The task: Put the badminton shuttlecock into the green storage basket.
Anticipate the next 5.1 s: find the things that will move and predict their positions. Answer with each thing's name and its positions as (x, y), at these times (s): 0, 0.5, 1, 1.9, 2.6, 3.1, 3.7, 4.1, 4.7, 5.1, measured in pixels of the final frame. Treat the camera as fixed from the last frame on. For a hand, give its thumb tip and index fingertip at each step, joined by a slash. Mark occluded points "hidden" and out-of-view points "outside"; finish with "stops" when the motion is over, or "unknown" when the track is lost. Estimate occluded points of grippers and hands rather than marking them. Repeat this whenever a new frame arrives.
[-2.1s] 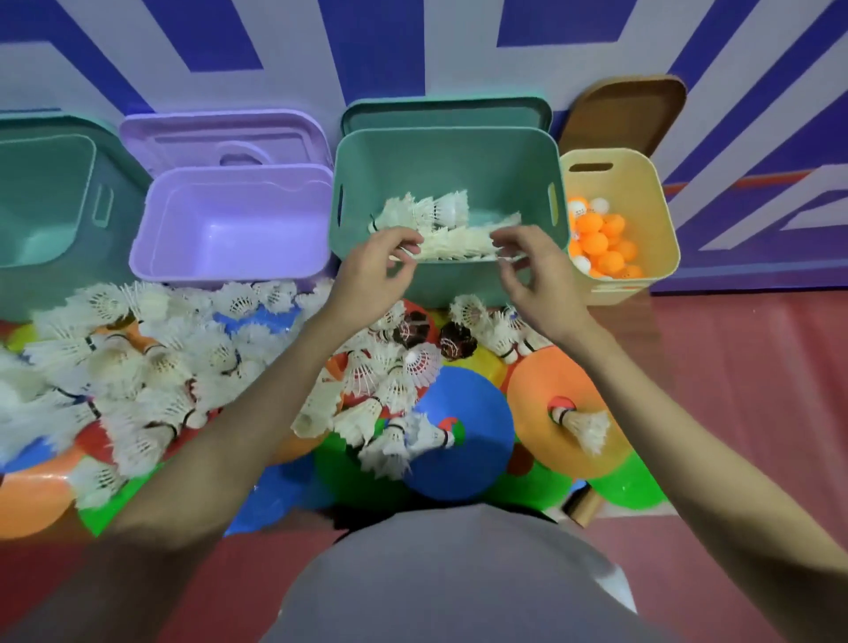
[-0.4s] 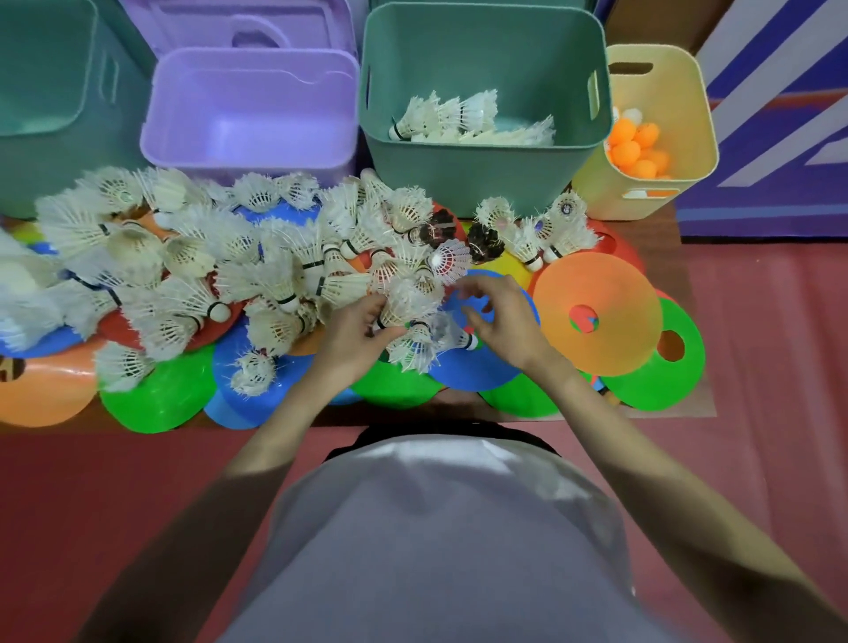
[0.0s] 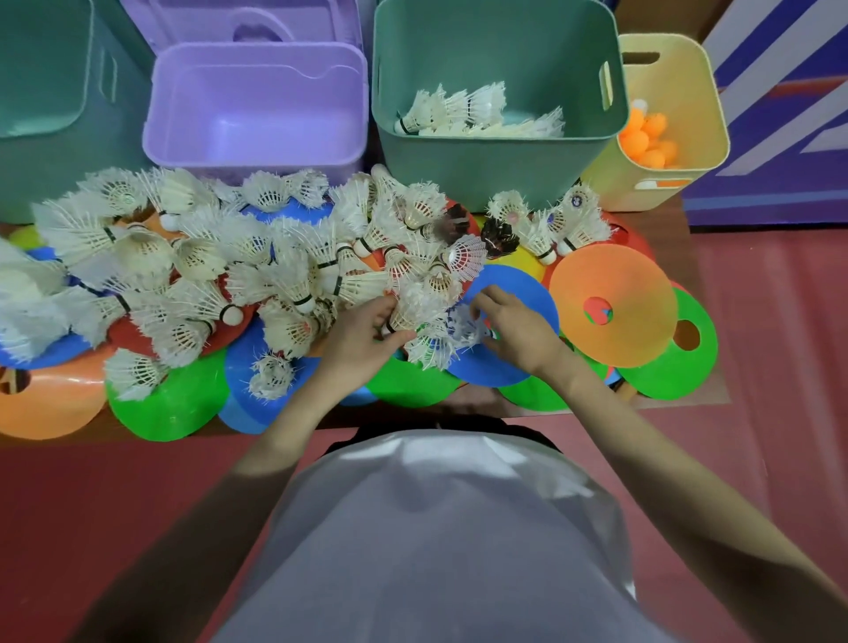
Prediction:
white shuttlecock stack: (417, 305) (412, 303) (412, 285) (410, 292) (379, 270) (323, 216) (313, 199) (321, 199) (354, 184) (372, 205)
white shuttlecock: (432, 345) (465, 250) (428, 264) hidden hidden hidden hidden hidden hidden hidden
white shuttlecock: (465, 327) (465, 327) (465, 327) (485, 301) (412, 247) hidden hidden hidden hidden hidden
white shuttlecock: (507, 208) (507, 208) (507, 208) (507, 208) (507, 208) (474, 198) (431, 186) (402, 170) (386, 178) hidden
left hand: (414, 330)/(401, 303) (408, 327)/(397, 287) (423, 311)/(409, 274) (411, 324)/(398, 280) (397, 301)/(381, 254) (349, 257)/(325, 214) (335, 237)/(312, 189) (343, 237)/(324, 187) (370, 225)/(349, 184) (375, 247)/(346, 208)
right hand: (486, 337)/(479, 318) (487, 263)/(495, 265) (445, 285)/(448, 282) (492, 308)/(497, 315) (426, 260)/(423, 260) (410, 196)/(406, 191) (431, 190)/(431, 196) (414, 168)/(408, 167) (400, 183)/(398, 168) (477, 219)/(472, 213)

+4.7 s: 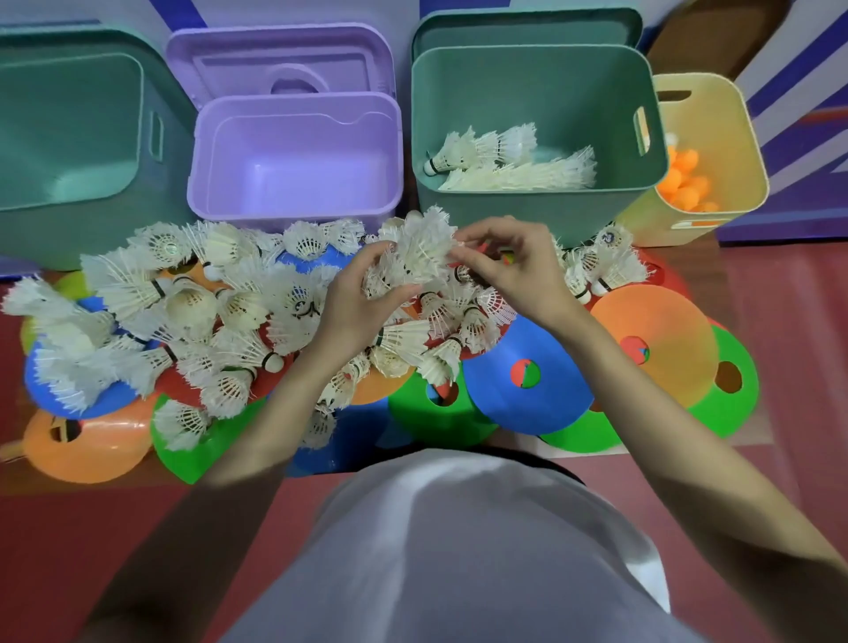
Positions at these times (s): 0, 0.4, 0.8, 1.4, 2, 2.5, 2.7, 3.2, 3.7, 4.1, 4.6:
white shuttlecock stack: (408, 257) (420, 275) (429, 273) (446, 244) (574, 124) (637, 76) (620, 92) (591, 115) (576, 111) (572, 109) (567, 121)
white shuttlecock: (478, 329) (478, 329) (478, 328) (553, 219) (613, 124) hidden hidden hidden hidden hidden hidden
left hand: (417, 286)/(394, 244) (422, 308)/(392, 267) (431, 306)/(406, 267) (446, 279)/(425, 230) (546, 159)/(540, 110) (596, 124)/(610, 85) (582, 138)/(596, 102) (560, 147)/(563, 119) (545, 134)/(532, 121) (545, 125)/(548, 102) (526, 130)/(545, 116)
right hand: (451, 251)/(450, 239) (520, 275)/(514, 268) (486, 324)/(489, 323) (581, 204)/(585, 201) (649, 109)/(619, 113) (661, 96)/(659, 97) (638, 108)/(638, 108) (625, 160)/(622, 141) (607, 132)/(599, 124) (598, 134)/(588, 129) (581, 154)/(576, 142)

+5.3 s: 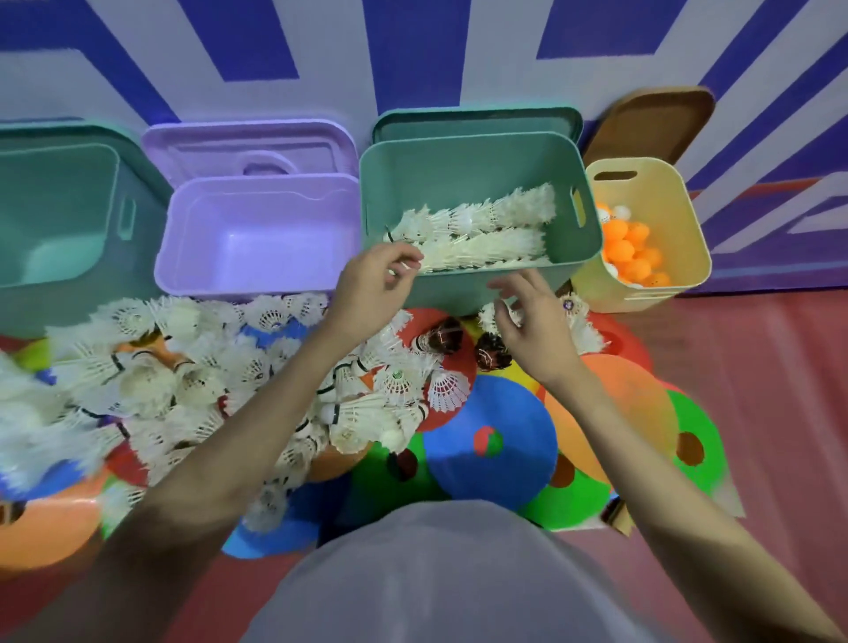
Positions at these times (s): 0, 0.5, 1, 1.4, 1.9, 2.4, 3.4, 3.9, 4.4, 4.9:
white shuttlecock stack: (364, 422) (364, 422) (343, 429) (343, 449) (331, 462) (340, 479) (235, 508) (192, 509) (198, 480) (229, 468)
white shuttlecock: hidden hidden hidden (418, 472) (420, 462) (389, 452) hidden hidden hidden hidden
white shuttlecock: hidden hidden hidden hidden hidden hidden (318, 441) (284, 453) (248, 455) (272, 444)
left hand: (407, 274)/(418, 263) (355, 400)/(365, 386) (319, 439)/(321, 413) (343, 456)/(335, 410) (348, 486)/(328, 459) (351, 499)/(332, 460) (265, 521)/(217, 495) (220, 524)/(183, 487) (226, 495)/(198, 452) (241, 492)/(222, 447)
right hand: (501, 306)/(489, 289) (441, 413)/(446, 399) (378, 416)/(361, 399) (362, 414)/(359, 412) (445, 469)/(420, 425) (413, 413)/(424, 434) (324, 461)/(331, 452) (305, 437)/(309, 455) (258, 447)/(264, 473) (333, 418)/(334, 416)

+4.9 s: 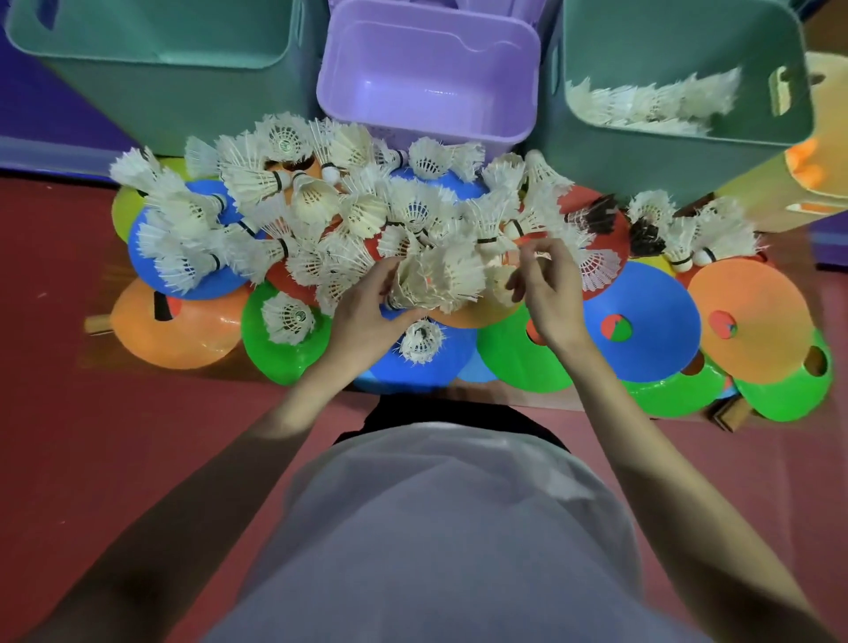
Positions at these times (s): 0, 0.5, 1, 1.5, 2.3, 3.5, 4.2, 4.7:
white shuttlecock stack: (435, 277) (448, 262) (446, 267) (479, 256) (461, 185) (665, 106) (629, 149) (645, 136)
white shuttlecock: (502, 276) (500, 282) (545, 236) (514, 240) hidden hidden hidden hidden
white shuttlecock: hidden hidden (522, 173) (522, 173) (550, 141) hidden hidden hidden
left hand: (430, 309)/(412, 265) (438, 300)/(418, 256) (443, 301)/(419, 258) (466, 296)/(450, 243) (449, 243)/(435, 179) (615, 134)/(634, 90) (574, 167)/(586, 145) (626, 106)/(627, 94)
right hand: (525, 255)/(524, 254) (512, 277)/(511, 271) (576, 232)/(572, 246) (532, 231)/(528, 245) (567, 153)/(568, 157) (704, 112)/(718, 114) (666, 153)/(696, 154) (719, 94)/(709, 87)

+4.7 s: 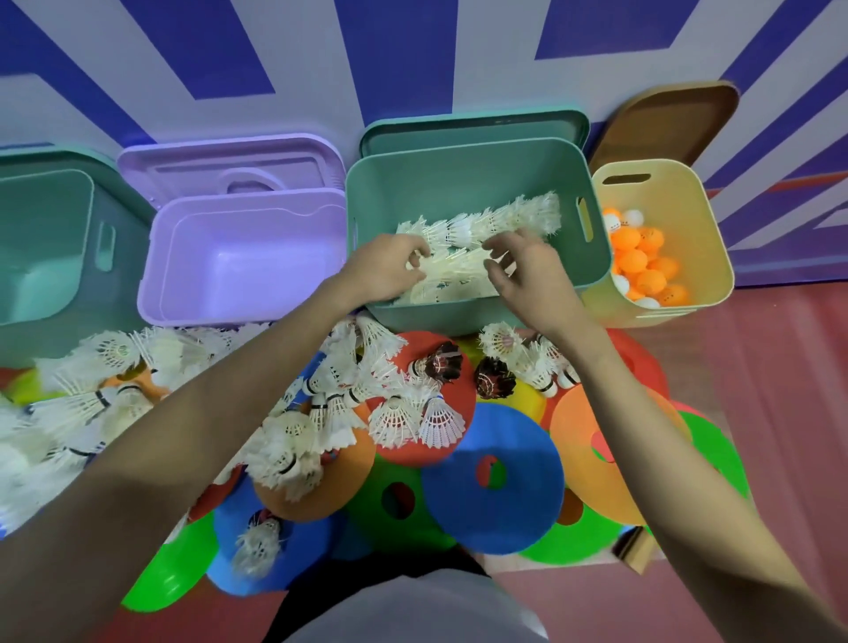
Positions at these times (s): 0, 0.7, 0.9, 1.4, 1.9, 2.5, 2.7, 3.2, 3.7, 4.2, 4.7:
black shuttlecock: (440, 363) (445, 364) (448, 363) (444, 376) (394, 395) (371, 432) (371, 430) (359, 429) (303, 432) (311, 411) (432, 274)
black shuttlecock: (494, 378) (488, 375) (491, 375) (483, 352) (408, 379) (385, 417) (385, 415) (369, 423) (311, 423) (322, 400) (452, 272)
white plastic shuttlecock: (441, 422) (441, 422) (441, 422) (441, 422) (441, 422) (453, 383) (435, 385) (383, 398) (324, 392) (348, 368) (482, 265)
white plastic shuttlecock: hidden hidden hidden hidden (373, 354) (373, 354) (373, 354) (373, 354) (374, 346) (419, 338) (497, 262)
left hand: (422, 271)/(426, 254) (448, 391)/(438, 342) (443, 385)/(441, 330) (460, 398)/(443, 338) (408, 419)/(376, 370) (382, 456)/(352, 409) (383, 451)/(351, 405) (380, 447)/(348, 401) (329, 440)/(290, 403) (338, 422)/(310, 372) (444, 297)/(444, 246)
right hand: (489, 262)/(484, 251) (491, 404)/(491, 395) (494, 399)/(495, 394) (500, 386)/(496, 375) (470, 405)/(473, 383) (481, 377)/(479, 389) (460, 382)/(459, 393) (408, 383)/(412, 397) (367, 394)/(375, 379) (450, 338)/(449, 346) (519, 271)/(507, 278)

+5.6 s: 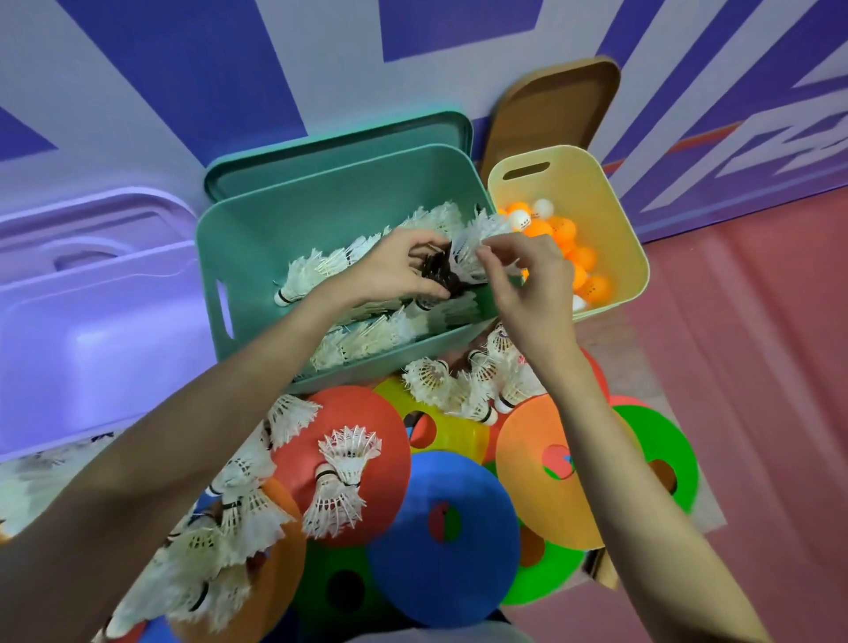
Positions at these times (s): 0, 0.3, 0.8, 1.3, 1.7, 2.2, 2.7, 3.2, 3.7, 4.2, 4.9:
black shuttlecock: (436, 266) (433, 300) (418, 313) (421, 315) stops
black shuttlecock: (449, 266) (445, 300) (433, 312) (434, 313) stops
white plastic shuttlecock: (473, 249) (457, 283) (455, 299) (457, 307) stops
white shuttlecock: (466, 398) (466, 398) (466, 398) (466, 398) (466, 398) (460, 403) (423, 435) (377, 439) (360, 441) (359, 441) (400, 439)
white shuttlecock: (427, 381) (427, 381) (427, 381) (427, 381) (427, 381) (427, 381) (427, 381) (427, 381) (418, 383) (400, 448) (426, 440)
left hand: (446, 299)/(446, 254) (433, 328)/(435, 292) (426, 332)/(425, 292) (407, 309)/(406, 288) (371, 329)/(384, 305) (368, 444)/(377, 416) (420, 501)/(392, 431) (386, 478)/(355, 472) (363, 477)/(337, 478) (372, 479)/(356, 438) (419, 481)/(387, 416)
right hand: (483, 250)/(480, 252) (464, 278)/(461, 265) (489, 277)/(481, 281) (460, 270)/(456, 267) (441, 315)/(439, 302) (493, 411)/(467, 394) (451, 457)/(448, 461) (447, 412)/(443, 402) (448, 373)/(448, 384) (424, 435)/(436, 465) (508, 403)/(506, 391)

